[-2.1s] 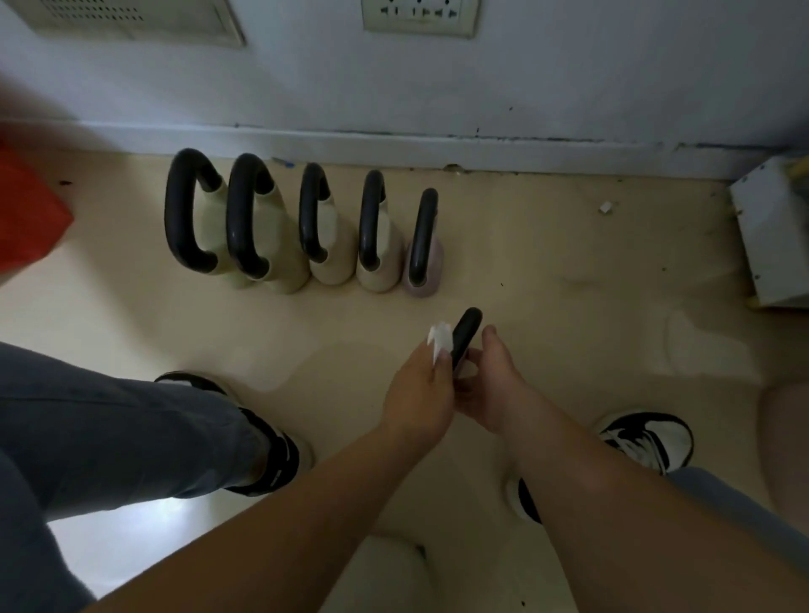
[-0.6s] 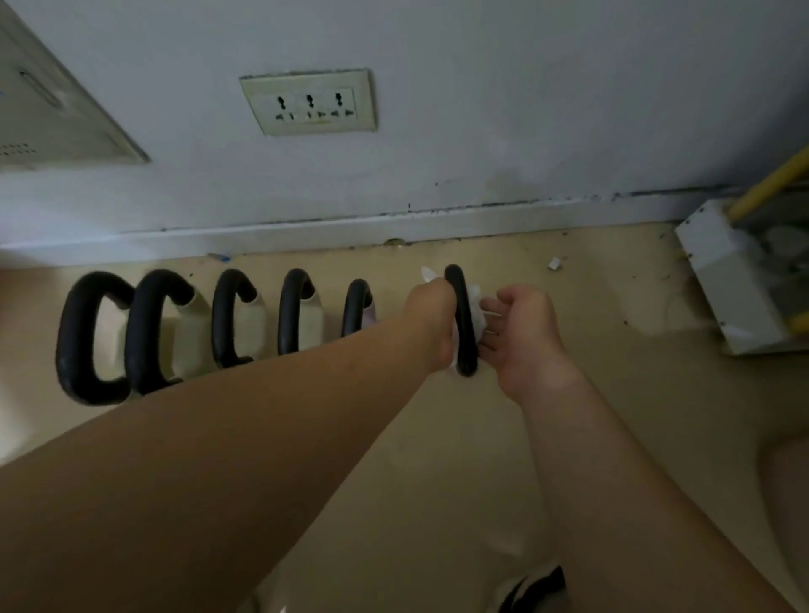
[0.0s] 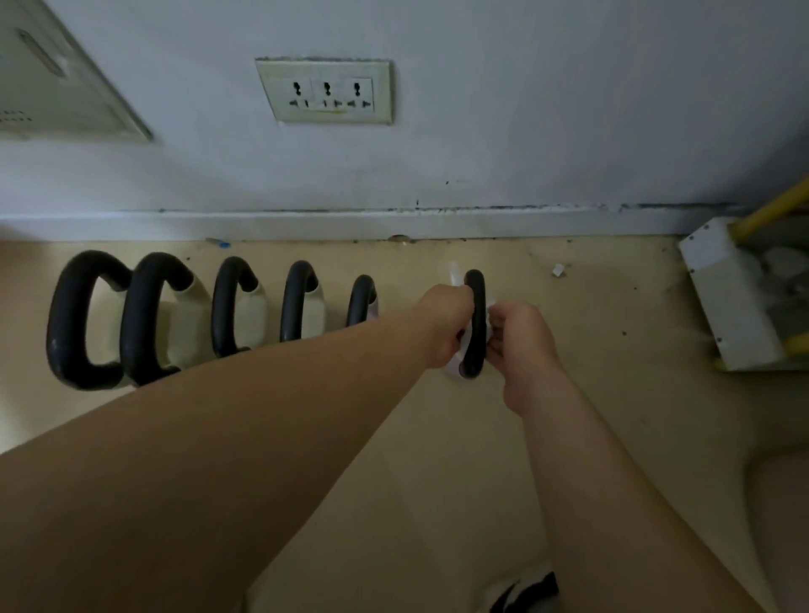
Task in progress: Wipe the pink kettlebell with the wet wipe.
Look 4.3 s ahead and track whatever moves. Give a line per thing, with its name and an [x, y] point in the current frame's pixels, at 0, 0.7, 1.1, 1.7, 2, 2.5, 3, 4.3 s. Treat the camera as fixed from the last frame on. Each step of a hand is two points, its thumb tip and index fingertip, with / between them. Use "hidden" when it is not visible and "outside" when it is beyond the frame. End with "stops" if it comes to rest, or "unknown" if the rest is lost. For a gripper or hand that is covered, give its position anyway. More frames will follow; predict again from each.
pink kettlebell with black handle: [364, 305] [368, 334] [374, 383] [374, 479] [403, 462] [403, 454] [403, 446] [366, 483]
white wet wipe: [458, 284] [295, 421] [267, 490] [226, 470] [307, 506] [353, 490] [391, 477] [325, 436]
left hand: [465, 305]/[481, 316] [303, 397]/[312, 413] [265, 476]/[276, 481] [212, 464]/[239, 461] [331, 530]/[336, 465] [412, 466]/[396, 443] [389, 481]/[369, 424] [320, 439]/[317, 404]
right hand: [488, 319]/[476, 324] [339, 308]/[346, 317] [344, 366]/[345, 395] [371, 466]/[347, 505] [401, 460]/[373, 478] [424, 454]/[373, 455] [407, 448]/[363, 449] [381, 449]/[363, 468]

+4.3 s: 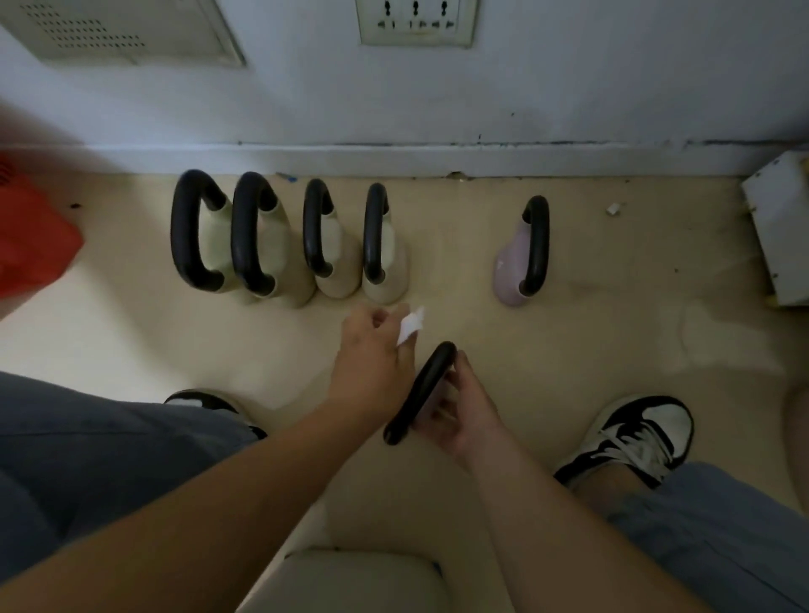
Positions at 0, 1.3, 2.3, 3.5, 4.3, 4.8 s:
pink kettlebell with black handle: [423, 394] [458, 411] [406, 397] [422, 380] [363, 466] [363, 466]
white wet wipe: [410, 326] [466, 346] [416, 424] [416, 383] [382, 391] [424, 369]
left hand: [408, 325]/[400, 303] [469, 341]/[456, 336] [416, 418]/[424, 454] [411, 370]/[428, 379] [376, 354]/[388, 378] [384, 344]/[409, 344]
right hand: [451, 349]/[430, 370] [471, 359]/[431, 370] [445, 353]/[413, 378] [441, 353]/[415, 376] [436, 319]/[438, 345] [406, 387]/[420, 392]

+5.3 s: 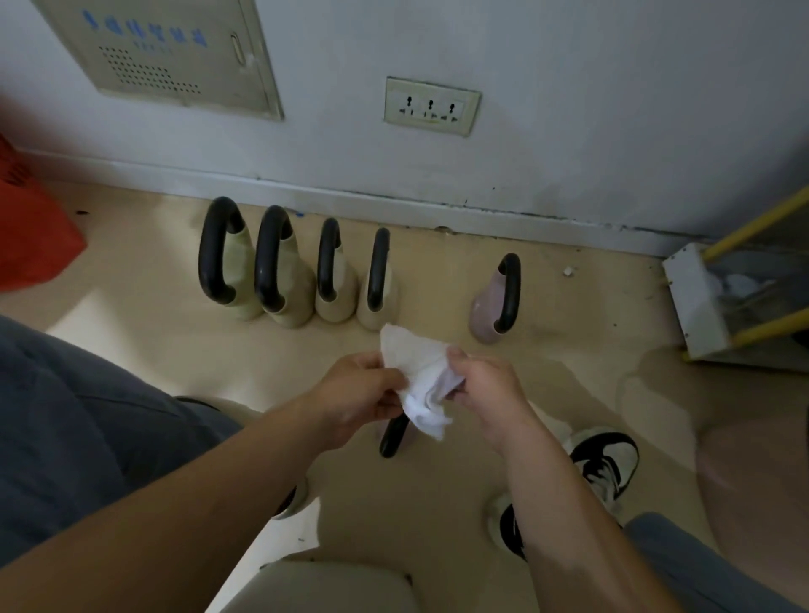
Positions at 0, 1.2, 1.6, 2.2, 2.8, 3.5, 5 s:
pink kettlebell with black handle: [396, 430] [392, 387] [400, 377] [410, 364] [380, 386] [374, 392] hidden
white wet wipe: [421, 377] [435, 348] [426, 359] [412, 380] [408, 411] [399, 426] [369, 424]
left hand: [407, 385]/[413, 377] [375, 430]/[387, 409] unknown
right hand: [445, 350]/[435, 365] [431, 352]/[418, 364] unknown

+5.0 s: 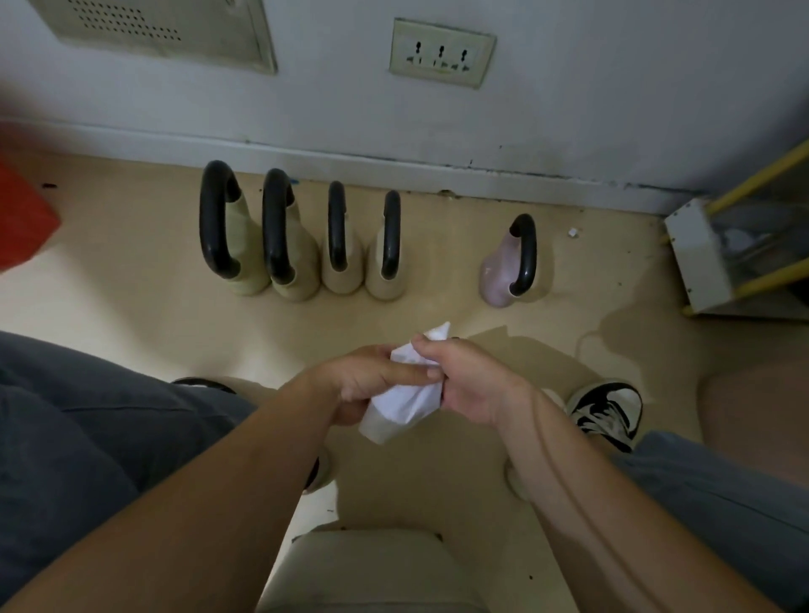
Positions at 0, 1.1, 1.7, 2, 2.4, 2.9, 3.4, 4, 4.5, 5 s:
pink kettlebell with black handle: hidden [437, 371] [431, 380] [431, 375] [430, 368] [422, 383] [418, 412] [423, 382] [425, 383] [438, 370]
white wet wipe: [404, 392] [414, 360] [430, 304] [467, 323] [425, 391] [402, 314] [470, 359] [411, 424] [386, 392] [429, 346]
left hand: [441, 374]/[440, 373] [428, 370]/[426, 400] [448, 309]/[435, 339] [479, 331]/[464, 340] [416, 419]/[416, 408] [418, 322]/[395, 334] [450, 373]/[448, 354] [390, 488]/[376, 485] [400, 401]/[402, 408] [442, 352]/[437, 370]
right hand: [410, 341]/[398, 358] [470, 345]/[424, 369] [476, 345]/[427, 369] [473, 332]/[426, 353] [469, 334]/[424, 363] [462, 355]/[426, 365] [470, 363]/[432, 357] [468, 357]/[430, 379] [462, 363]/[419, 383] [463, 365]/[423, 383]

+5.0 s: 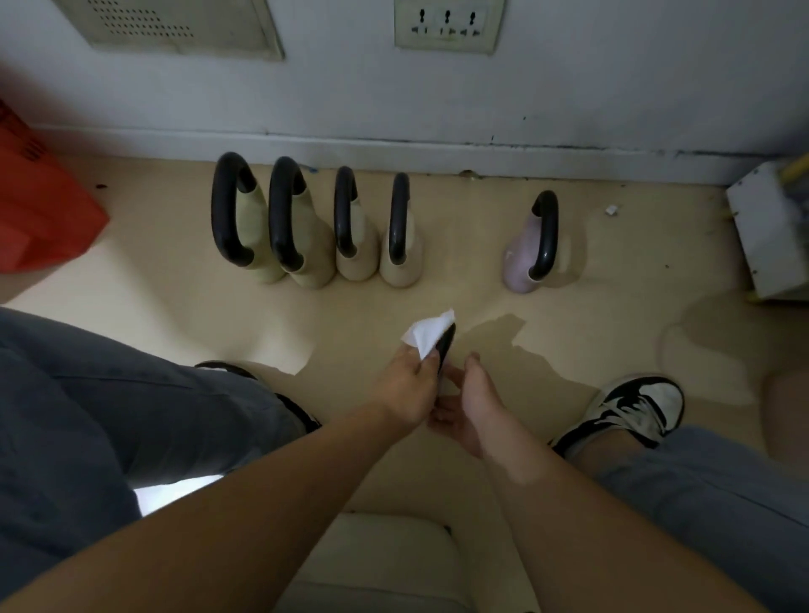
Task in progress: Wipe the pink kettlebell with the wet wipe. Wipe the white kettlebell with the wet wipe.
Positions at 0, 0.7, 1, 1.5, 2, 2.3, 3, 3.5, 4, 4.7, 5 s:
pink kettlebell with black handle: [441, 358] [428, 371] [428, 371] [434, 369] [491, 254] [494, 243] [488, 249] stops
white kettlebell with black handle: [401, 235] [401, 235] [401, 235] [401, 235] [401, 235] [401, 235] [401, 235] [404, 234] [403, 336] [393, 312] [404, 365]
white wet wipe: [429, 332] [366, 360] [414, 330] [434, 331] [486, 203] [485, 190] [349, 134] [401, 222] [413, 321] [419, 307] [415, 277]
left hand: [439, 339]/[438, 357] [379, 369]/[367, 380] [410, 347]/[407, 363] [439, 331]/[448, 348] [495, 220]/[515, 231] [500, 204]/[515, 214] [355, 157]/[352, 161] [384, 190]/[395, 217] [391, 301]/[409, 312] [434, 340]/[437, 329] [409, 276]/[405, 286]
right hand: [472, 354]/[429, 372] [485, 355]/[465, 371] [470, 359]/[451, 367] [461, 328]/[441, 343] [509, 244]/[504, 232] [509, 238]/[517, 221] [409, 213]/[392, 214] [423, 221]/[411, 219] [398, 279]/[395, 302] [429, 296]/[400, 319] [439, 294]/[403, 324]

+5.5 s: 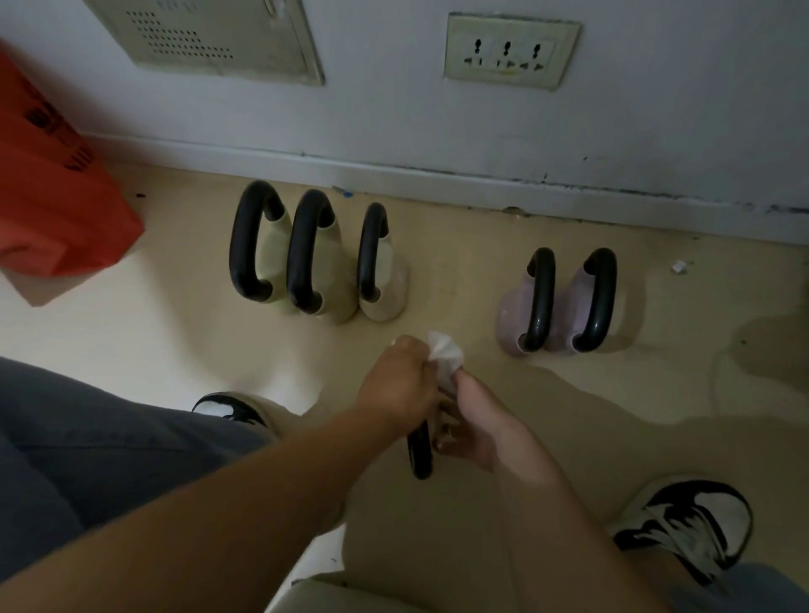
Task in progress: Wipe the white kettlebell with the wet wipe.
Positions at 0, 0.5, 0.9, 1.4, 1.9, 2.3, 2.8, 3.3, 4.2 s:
white kettlebell with black handle: [422, 436] [433, 448] [420, 430] [421, 390] [413, 420] [414, 422] [412, 416] [409, 408] [401, 469]
white wet wipe: [442, 356] [429, 359] [424, 328] [395, 361] [423, 316] [443, 356] [427, 380] [435, 461] [417, 409]
left hand: [428, 359]/[428, 365] [421, 375]/[424, 356] [413, 338]/[418, 334] [414, 375]/[426, 381] [412, 329]/[417, 312] [434, 360]/[422, 365] [437, 428]/[438, 389] [431, 517]/[446, 491] [416, 401]/[427, 390]
right hand: [440, 374]/[422, 395] [426, 370]/[410, 395] [441, 369]/[416, 395] [441, 376]/[407, 394] [440, 372]/[415, 387] [460, 367]/[419, 381] [458, 372]/[418, 387] [442, 388]/[414, 405] [421, 350]/[425, 371]

